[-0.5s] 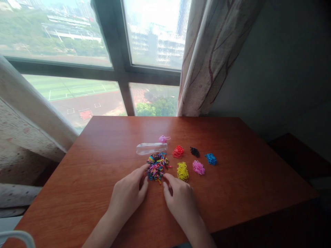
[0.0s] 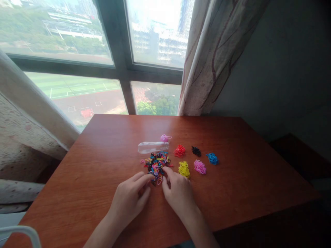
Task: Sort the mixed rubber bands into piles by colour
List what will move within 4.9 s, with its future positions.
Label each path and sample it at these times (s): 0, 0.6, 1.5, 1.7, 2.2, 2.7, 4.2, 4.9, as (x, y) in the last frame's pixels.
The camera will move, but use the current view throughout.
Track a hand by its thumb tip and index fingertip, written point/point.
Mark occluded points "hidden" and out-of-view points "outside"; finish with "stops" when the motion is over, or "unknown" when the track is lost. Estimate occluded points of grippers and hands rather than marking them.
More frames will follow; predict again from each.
pink rubber band: (159, 181) (159, 181) (172, 184) (198, 170) hidden hidden hidden hidden
black rubber band: hidden hidden hidden hidden hidden hidden (158, 184) (187, 171)
left hand: (147, 185)/(155, 181) (147, 180)/(151, 176) (146, 179)/(148, 175) (146, 179)/(148, 176) (147, 179)/(148, 177) (146, 181)/(149, 180) (149, 185)/(152, 186) (150, 188)/(153, 189)
right hand: (167, 178)/(162, 169) (166, 183)/(162, 180) (177, 183)/(174, 187) (202, 173)/(200, 175) (209, 168)/(208, 169) (173, 186)/(169, 189) (162, 189)/(161, 190) (190, 171)/(189, 174)

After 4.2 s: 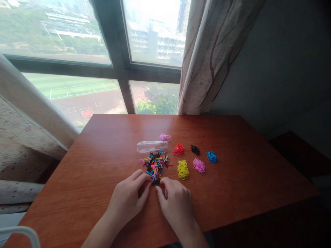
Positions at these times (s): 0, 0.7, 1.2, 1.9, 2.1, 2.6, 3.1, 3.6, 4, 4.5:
black rubber band: (157, 183) (185, 169) (197, 149) hidden hidden hidden hidden hidden hidden hidden
right hand: (161, 188)/(160, 189) (189, 170)/(188, 173) (201, 150)/(200, 151) (187, 171)/(184, 172) (175, 182)/(171, 184) (171, 187)/(167, 191) (171, 187)/(167, 190) (166, 190)/(162, 181) (162, 188)/(156, 184) (157, 191)/(163, 185)

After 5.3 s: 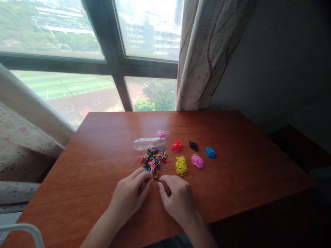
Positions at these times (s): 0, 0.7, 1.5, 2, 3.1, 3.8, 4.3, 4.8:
black rubber band: (153, 178) (193, 143) hidden hidden hidden hidden hidden hidden
black rubber band: (158, 180) (157, 180) (160, 179) (198, 150) hidden hidden hidden hidden
left hand: (150, 180)/(153, 181) (189, 145)/(188, 146) (164, 162)/(167, 163) (142, 175)/(145, 175) (142, 176)/(144, 176) (145, 177)/(146, 179) stops
right hand: (163, 183)/(159, 183) (166, 184)/(161, 183) (167, 184)/(162, 183) (203, 151)/(202, 152) (180, 164)/(177, 166) (165, 184)/(160, 185) stops

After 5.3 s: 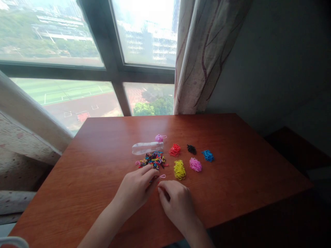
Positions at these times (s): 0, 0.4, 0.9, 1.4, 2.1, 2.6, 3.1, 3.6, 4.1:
pink rubber band: (162, 176) (197, 163) hidden hidden hidden hidden hidden hidden hidden
blue rubber band: hidden hidden hidden (145, 177) (147, 180) (157, 186) (193, 168) (209, 157) hidden
left hand: (158, 177)/(159, 179) (193, 161)/(191, 163) (163, 165)/(163, 165) (139, 176)/(143, 174) (142, 180)/(145, 183) (152, 187)/(155, 189) (145, 184)/(149, 185) (144, 182)/(148, 184) (142, 180)/(144, 181)
right hand: (163, 189)/(160, 193) (166, 191)/(162, 194) (164, 188)/(160, 192) (164, 187)/(158, 187) (163, 188)/(158, 188) (163, 187)/(159, 187) (197, 173)/(195, 171) (213, 158)/(213, 158) (191, 170)/(188, 169)

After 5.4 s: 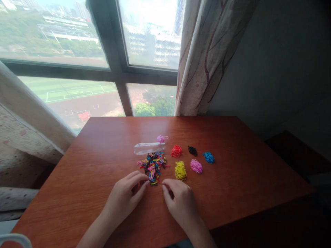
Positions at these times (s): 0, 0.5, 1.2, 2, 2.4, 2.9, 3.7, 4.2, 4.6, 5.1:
black rubber band: (151, 181) (170, 165) (193, 148) hidden hidden hidden hidden hidden hidden hidden
black rubber band: hidden hidden hidden hidden hidden hidden (154, 186) (154, 188) (157, 185) (195, 151)
left hand: (146, 183)/(149, 184) (165, 167)/(167, 168) (192, 149)/(191, 143) (142, 172)/(145, 171) (143, 175)/(145, 176) (143, 177)/(145, 178) (145, 181)/(148, 182) stops
right hand: (167, 187)/(162, 188) (167, 186)/(162, 188) (167, 186)/(162, 188) (167, 186)/(161, 186) (163, 185)/(160, 184) (164, 184)/(161, 187) (160, 187)/(156, 191) (161, 190)/(158, 194) (164, 187)/(160, 192) (198, 152)/(197, 154)

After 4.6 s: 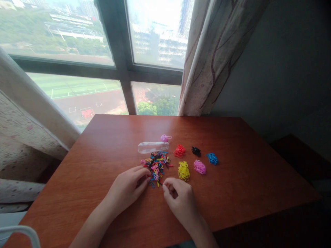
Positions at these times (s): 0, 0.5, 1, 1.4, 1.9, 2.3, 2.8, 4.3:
black rubber band: (161, 184) (198, 151) (199, 151) hidden hidden hidden hidden hidden
yellow rubber band: (158, 184) (158, 184) (158, 184) (158, 184) (159, 184) (160, 182) (176, 175) hidden
left hand: (147, 178)/(152, 180) (148, 179)/(151, 181) (147, 179)/(152, 180) (147, 180)/(151, 182) (155, 188)/(158, 186) (156, 186)/(156, 191) (172, 177)/(172, 180) (147, 178)/(148, 179)
right hand: (167, 186)/(164, 191) (202, 152)/(201, 154) (203, 152)/(202, 153) (194, 166)/(192, 168) (176, 185)/(172, 187) (175, 185)/(173, 188) (173, 193)/(170, 199) (161, 193)/(158, 192)

